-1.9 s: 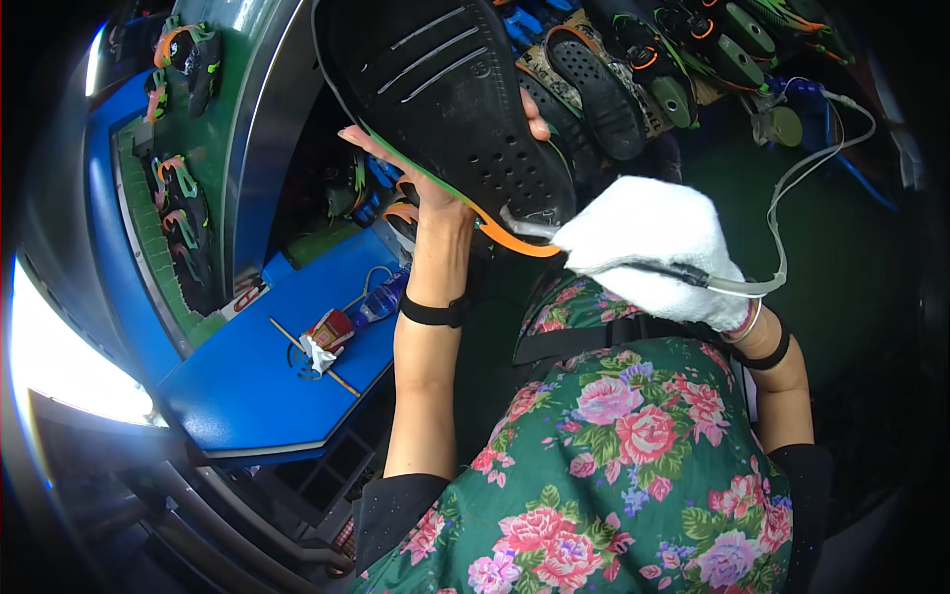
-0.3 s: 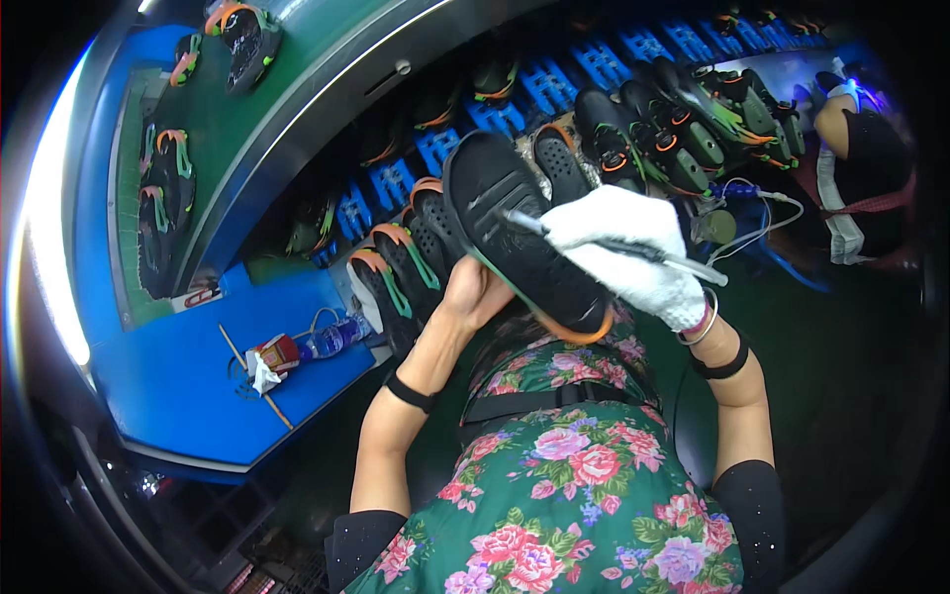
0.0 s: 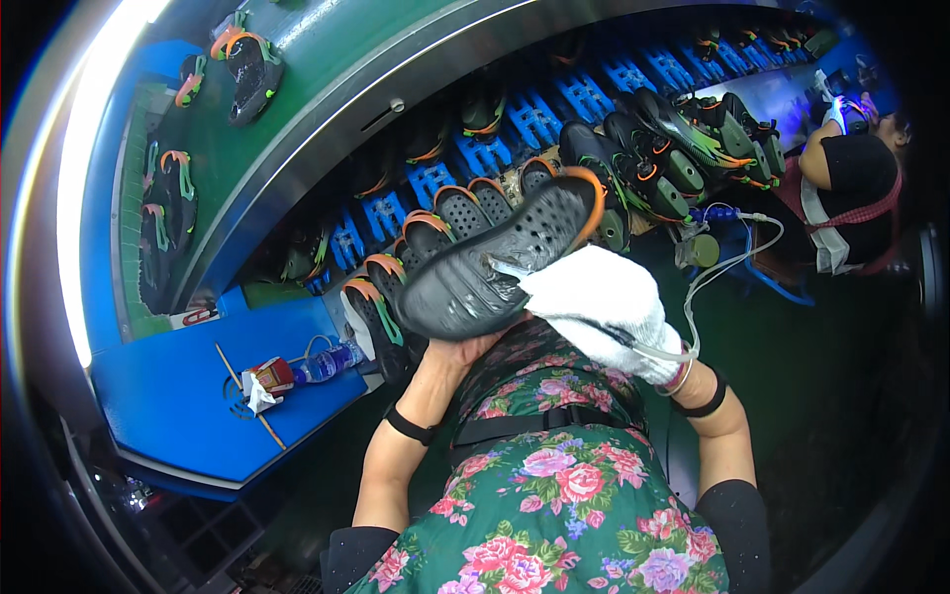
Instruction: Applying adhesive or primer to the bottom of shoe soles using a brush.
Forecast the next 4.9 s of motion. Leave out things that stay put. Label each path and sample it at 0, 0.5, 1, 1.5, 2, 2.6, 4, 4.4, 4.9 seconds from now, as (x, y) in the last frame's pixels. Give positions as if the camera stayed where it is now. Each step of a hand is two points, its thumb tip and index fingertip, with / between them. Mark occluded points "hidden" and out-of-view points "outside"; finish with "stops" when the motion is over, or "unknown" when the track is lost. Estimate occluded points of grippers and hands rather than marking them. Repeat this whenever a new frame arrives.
glue brush with feed tube: (564, 301) (573, 268) (562, 268) (538, 304) (531, 308) (539, 318) (540, 353) (536, 370) (541, 354)
black sole with orange-green trim: (502, 260) (514, 255) (520, 252) (482, 224) (460, 216) (449, 213) (483, 217) (515, 229) (552, 254)
left hand: (439, 264)/(496, 254) (463, 271)/(543, 250) (472, 273)/(543, 255) (441, 250)/(529, 220) (417, 233)/(514, 194) (397, 234)/(495, 188) (407, 214)/(511, 186) (429, 228)/(516, 208) (468, 249)/(521, 250)
right hand: (555, 314)/(541, 302) (569, 297)/(545, 273) (550, 308)/(529, 268) (540, 321)/(521, 304) (533, 332)/(512, 309) (529, 343)/(514, 333) (525, 367)/(513, 355) (537, 391)/(516, 385) (545, 382)/(524, 373)

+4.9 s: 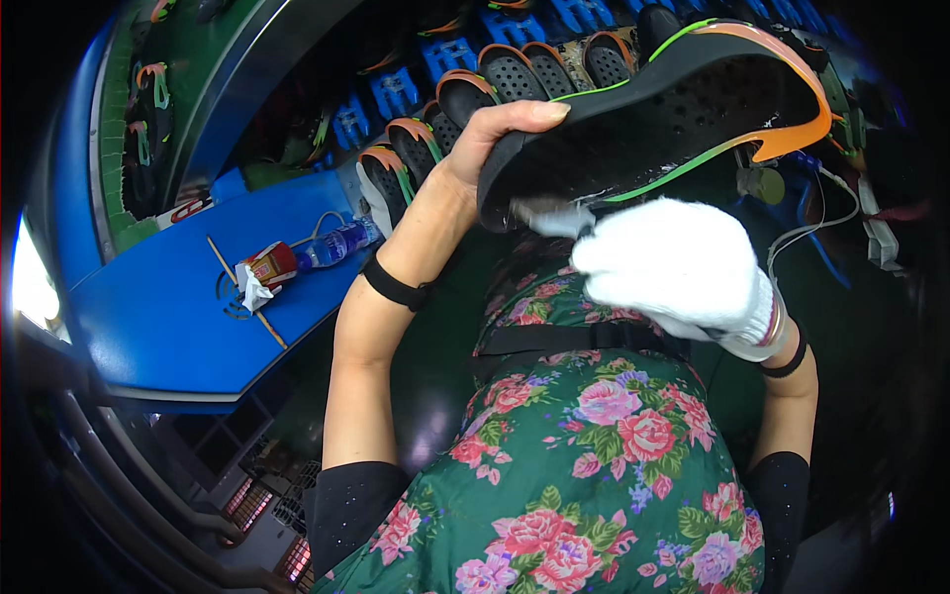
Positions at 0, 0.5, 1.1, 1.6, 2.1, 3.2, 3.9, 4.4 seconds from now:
glue brush with feed tube: (623, 257) (612, 241) (697, 85) (719, 205) (685, 180) (697, 159) (719, 164) (740, 176)
black sole with orange-green trim: (646, 131) (626, 99) (584, 121) (428, 90) (331, 46) outside outside outside
left hand: (532, 103)/(602, 117) (503, 83)/(574, 82) (513, 111)/(599, 116) (364, 118)/(456, 73) (244, 112)/(385, 25) unknown
right hand: (620, 295)/(600, 281) (600, 278)/(572, 267) (688, 92)/(662, 57) (749, 227)/(763, 210) (701, 194)/(695, 174) (699, 162)/(688, 139) (719, 165)/(710, 142) (742, 177)/(730, 154)

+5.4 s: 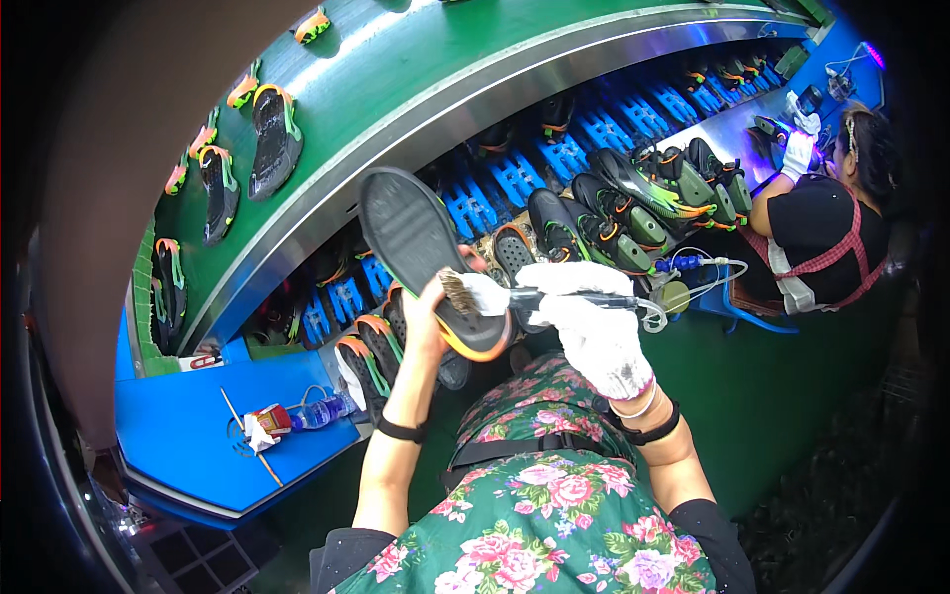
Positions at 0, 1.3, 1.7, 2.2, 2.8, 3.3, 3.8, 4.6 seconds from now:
glue brush with feed tube: (534, 300) (469, 297) (451, 324) (454, 354) (459, 364) (471, 356) (477, 387) (493, 375)
black sole with orange-green trim: (430, 260) (471, 322) (456, 319) (453, 317) (442, 321) (425, 316) (413, 306) (400, 292)
left hand: (447, 277)/(445, 251) (409, 331)/(467, 292) (417, 331)/(480, 301) (420, 329)/(479, 303) (432, 337)/(481, 316) (368, 327)/(463, 304) (350, 325)/(447, 293) (340, 321)/(440, 281)
right hand: (554, 301)/(538, 304) (471, 340)/(450, 312) (459, 363)/(432, 337) (459, 373)/(434, 355) (463, 370)/(443, 356) (466, 386)/(448, 369) (478, 405)/(461, 394) (494, 386)/(488, 380)

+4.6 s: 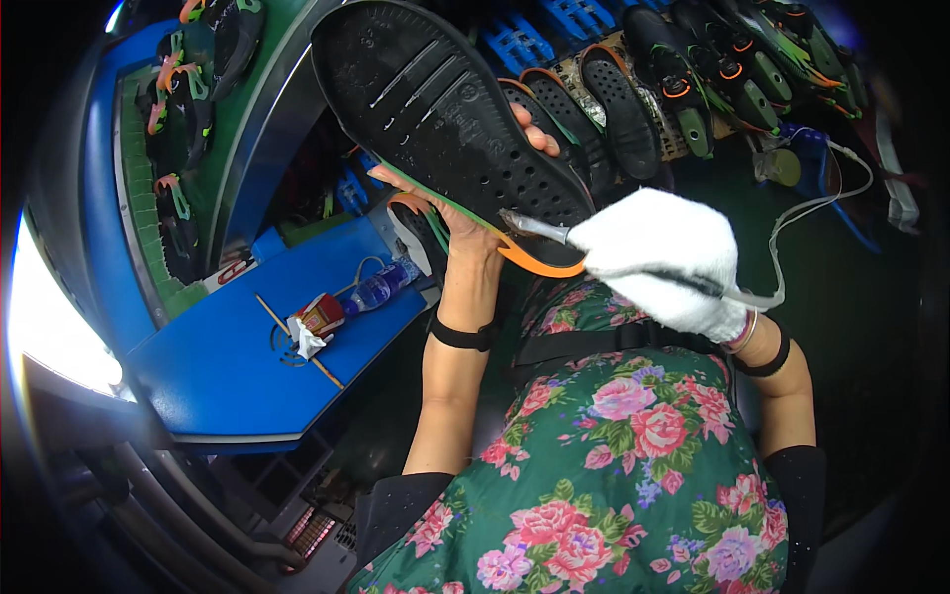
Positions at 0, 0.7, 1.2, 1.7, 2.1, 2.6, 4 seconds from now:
glue brush with feed tube: (606, 255) (613, 277) (604, 290) (630, 269) (641, 274) (616, 280) (666, 220)
black sole with orange-green trim: (453, 134) (452, 124) (468, 114) (469, 123) (473, 122) (544, 145) (556, 163)
left hand: (369, 191)/(514, 112) (348, 195)/(491, 76) (358, 180)/(503, 75) (362, 180)/(510, 82) (349, 182)/(524, 77) (388, 144)/(564, 91) (480, 165)/(545, 150)
right hand: (605, 272)/(601, 264) (611, 294)/(601, 287) (604, 309)/(581, 305) (633, 286)/(630, 274) (631, 295)/(634, 283) (614, 309)/(598, 304) (634, 231)/(624, 215)

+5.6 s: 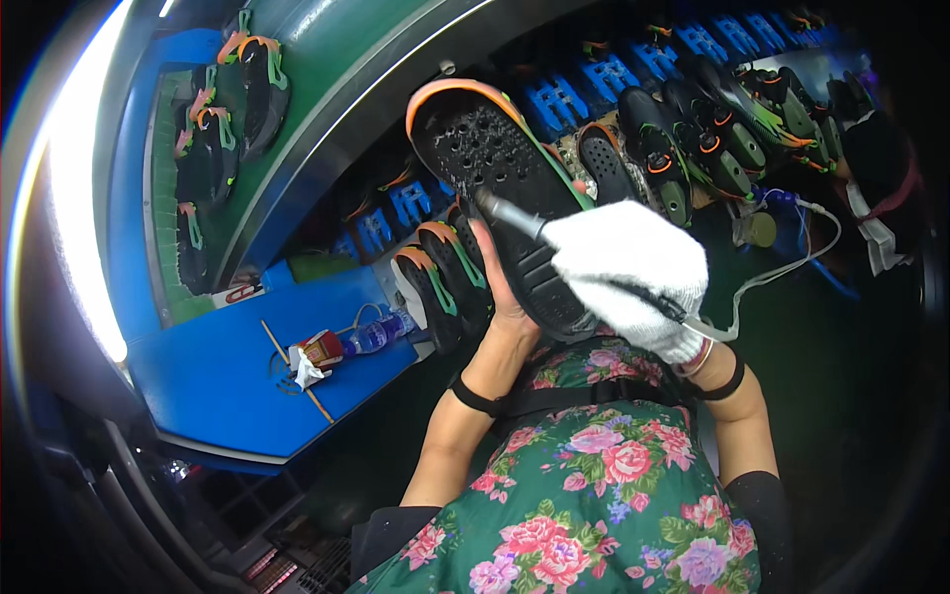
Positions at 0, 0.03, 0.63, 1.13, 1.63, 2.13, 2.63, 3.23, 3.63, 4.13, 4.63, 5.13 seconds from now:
glue brush with feed tube: (579, 255) (578, 246) (568, 300) (571, 314) (588, 321) (570, 311) (578, 332) (562, 330) (588, 282) (582, 307) (649, 269) (614, 244)
black sole with orange-green trim: (508, 205) (507, 205) (478, 188) (479, 185) (492, 186) (532, 204) (564, 219) (559, 199) (530, 194) (532, 203) (409, 176) (286, 78)
left hand: (459, 222)/(558, 175) (452, 222)/(552, 171) (444, 208)/(526, 160) (428, 202)/(523, 148) (417, 207)/(521, 149) (458, 205)/(555, 182) (492, 207)/(538, 203) (478, 198)/(533, 184) (470, 190)/(541, 171) (490, 204)/(557, 188) (338, 245)/(458, 152) (255, 121)/(312, 63)
right hand: (573, 274)/(558, 248) (580, 274)/(565, 249) (564, 320)/(542, 296) (563, 338)/(546, 324) (583, 342)/(571, 335) (577, 343)/(555, 332) (585, 372)/(559, 356) (566, 358)/(549, 352) (580, 291)/(570, 275) (573, 346)/(535, 326) (674, 277)/(669, 264) (626, 249)/(610, 238)

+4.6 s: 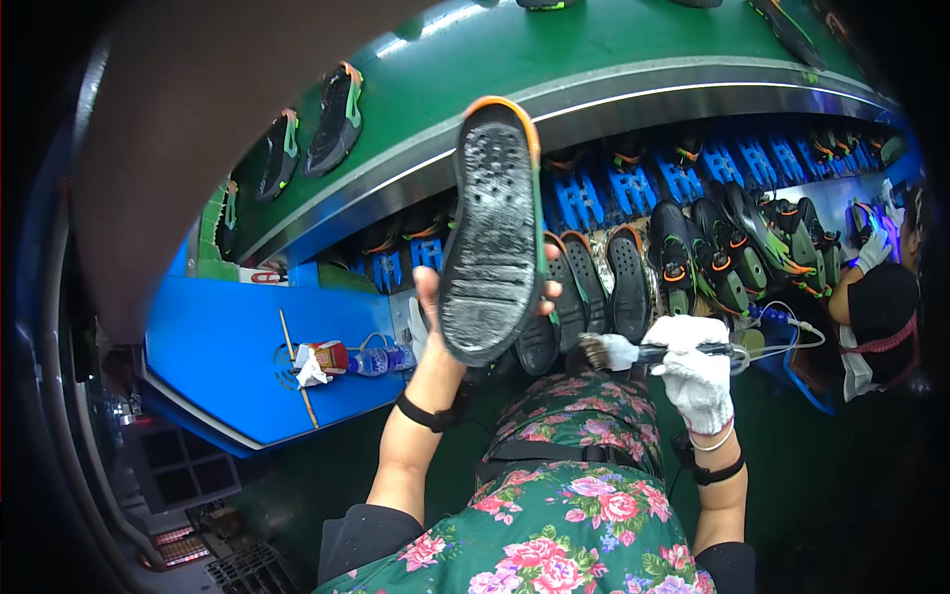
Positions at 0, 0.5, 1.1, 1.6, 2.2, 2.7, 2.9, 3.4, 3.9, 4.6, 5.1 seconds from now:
glue brush with feed tube: (653, 353) (626, 331) (657, 320) (685, 310) (616, 316) (608, 319) (606, 296) (601, 299) (568, 341) (576, 349) (580, 346)
black sole with orange-green trim: (494, 233) (390, 102) (389, 92) stops
black sole with orange-green trim: hidden hidden (524, 12) (474, 110) (559, 370) (562, 334) (569, 327) (571, 328) (555, 310) (538, 303) (534, 296)
left hand: (411, 267)/(525, 225) (346, 127)/(414, 97) (517, 36)/outside (394, 166)/(378, 151) (527, 281)/(561, 288) (494, 295)/(572, 292) (494, 296)/(571, 277) (498, 309)/(570, 283) (486, 296)/(571, 285) (482, 289)/(567, 283) (473, 274)/(567, 279)
right hand: (671, 363)/(669, 351) (634, 338)/(624, 326) (667, 324)/(656, 317) (688, 320)/(679, 302) (613, 329)/(609, 310) (602, 326)/(598, 298) (604, 321)/(592, 291) (594, 337)/(581, 306) (574, 360)/(564, 332) (572, 371)/(560, 354) (571, 369)/(559, 348)

